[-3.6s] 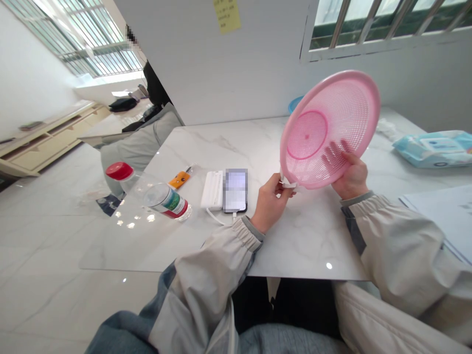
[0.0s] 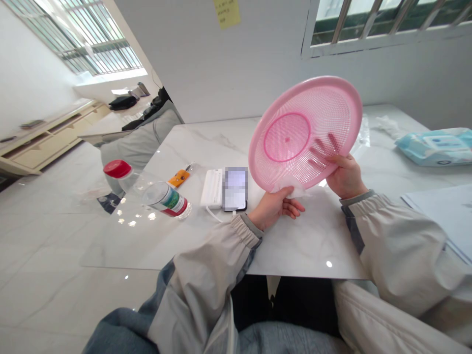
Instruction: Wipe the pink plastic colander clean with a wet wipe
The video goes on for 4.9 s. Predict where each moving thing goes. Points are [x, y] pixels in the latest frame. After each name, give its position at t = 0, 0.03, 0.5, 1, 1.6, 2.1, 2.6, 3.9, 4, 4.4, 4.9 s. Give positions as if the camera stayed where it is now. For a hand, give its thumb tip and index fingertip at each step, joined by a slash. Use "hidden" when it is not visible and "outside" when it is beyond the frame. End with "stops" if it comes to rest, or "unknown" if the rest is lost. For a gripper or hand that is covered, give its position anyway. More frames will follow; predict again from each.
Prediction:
pink plastic colander: [305, 134] [305, 134] [330, 137] [343, 148] [327, 133] [284, 121] [313, 121] [331, 124] [324, 121] [330, 116] [348, 128]
white wet wipe: [292, 191] [292, 191] [291, 189] [269, 185] [290, 184] [285, 179] [290, 177] [298, 181] [298, 179] [302, 172] [304, 172]
left hand: [293, 186]/[298, 197] [293, 187]/[298, 197] [290, 183]/[295, 190] [292, 180]/[295, 187] [294, 179]/[301, 192] [285, 170]/[296, 185] [293, 174]/[296, 194] [288, 173]/[283, 198] [289, 174]/[284, 198] [272, 165]/[272, 187] [279, 167]/[280, 192]
right hand: [324, 156]/[329, 136] [324, 156]/[329, 135] [337, 148]/[337, 140] [338, 143]/[336, 138] [314, 154]/[305, 150] [296, 170]/[288, 174] [291, 183]/[297, 202] [294, 181]/[292, 191] [294, 182]/[292, 190] [295, 174]/[294, 181] [297, 173]/[295, 180]

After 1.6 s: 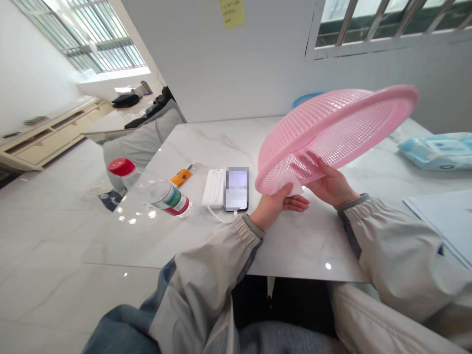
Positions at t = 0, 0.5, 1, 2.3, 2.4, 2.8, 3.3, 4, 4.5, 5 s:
pink plastic colander: [330, 136] [287, 123] [316, 123] [334, 126] [328, 124] [334, 119] [351, 131] [325, 117] [323, 118] [334, 116]
white wet wipe: [292, 186] [287, 180] [292, 178] [300, 182] [300, 181] [304, 173] stops
left hand: [295, 181]/[302, 193] [287, 172]/[297, 187] [295, 176]/[297, 196] [290, 174]/[284, 199] [291, 176]/[286, 199] [275, 166]/[274, 188] [282, 169]/[282, 194] [270, 164]/[271, 183] [279, 167]/[278, 182] [286, 172]/[285, 185]
right hand: [316, 156]/[307, 152] [298, 172]/[290, 176] [293, 184]/[298, 204] [295, 183]/[293, 192] [295, 183]/[293, 191] [297, 176]/[295, 183] [298, 175]/[296, 182] [299, 171]/[299, 181] [297, 175]/[297, 183] [297, 176]/[295, 183]

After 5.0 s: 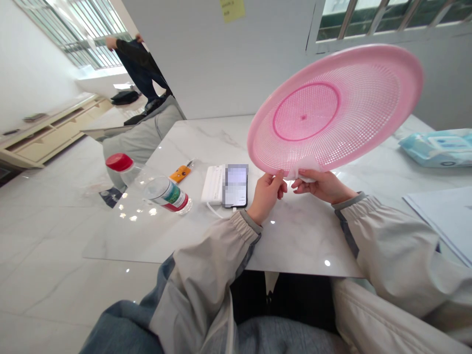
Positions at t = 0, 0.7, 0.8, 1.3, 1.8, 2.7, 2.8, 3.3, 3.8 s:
pink plastic colander: [334, 111] [345, 97] [340, 97] [363, 94] [341, 97] [329, 113] [329, 114] [319, 109] [322, 107]
left hand: [285, 168]/[284, 181] [287, 182]/[292, 184] [287, 183]/[292, 184] [291, 177]/[290, 188] [292, 172]/[292, 188] [268, 160]/[267, 170] [268, 161]/[267, 171] [274, 163]/[272, 172] [285, 169]/[283, 175]

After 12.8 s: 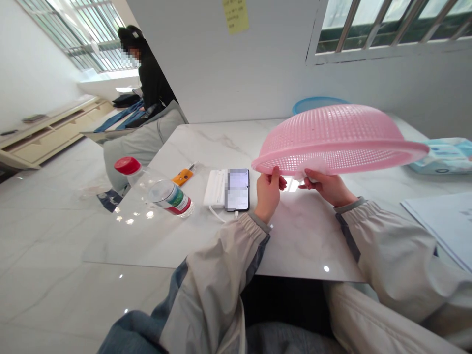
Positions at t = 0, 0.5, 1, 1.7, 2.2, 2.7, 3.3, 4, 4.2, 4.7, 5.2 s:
pink plastic colander: [338, 141] [337, 125] [339, 123] [348, 118] [332, 119] [332, 114] [325, 129] [324, 124] [328, 129] [341, 129] [354, 108]
left hand: [278, 162]/[283, 182] [290, 167]/[290, 180] [293, 168]/[296, 190] [302, 173]/[304, 194] [296, 173]/[292, 195] [283, 164]/[282, 176] [279, 165]/[281, 176] [284, 168]/[285, 179] [286, 168]/[286, 178] [295, 169]/[294, 185] [308, 175]/[305, 196]
right hand: [304, 170]/[306, 178] [301, 175]/[301, 182] [301, 174]/[302, 183] [300, 176]/[305, 193] [302, 175]/[296, 182] [304, 168]/[303, 169] [302, 170]/[299, 179] [299, 174]/[295, 180] [299, 174]/[295, 180] [302, 173]/[299, 186] [304, 173]/[307, 192]

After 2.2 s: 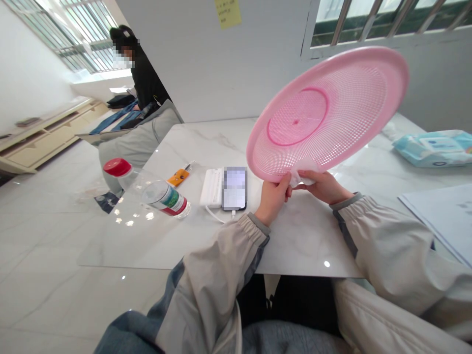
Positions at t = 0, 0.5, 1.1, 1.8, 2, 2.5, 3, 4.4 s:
pink plastic colander: [327, 114] [326, 109] [320, 124] [318, 120] [323, 124] [336, 124] [348, 102] [336, 110]
left hand: [291, 170]/[288, 193] [278, 162]/[278, 174] [274, 163]/[277, 174] [280, 166]/[281, 176] [281, 165]/[282, 176] [290, 167]/[290, 182] [303, 172]/[301, 193] [294, 169]/[295, 184]
right hand: [297, 172]/[291, 179] [300, 165]/[299, 166] [297, 168]/[295, 177] [294, 171]/[291, 178] [295, 171]/[291, 178] [297, 171]/[295, 184] [300, 170]/[303, 190] [299, 167]/[296, 170]

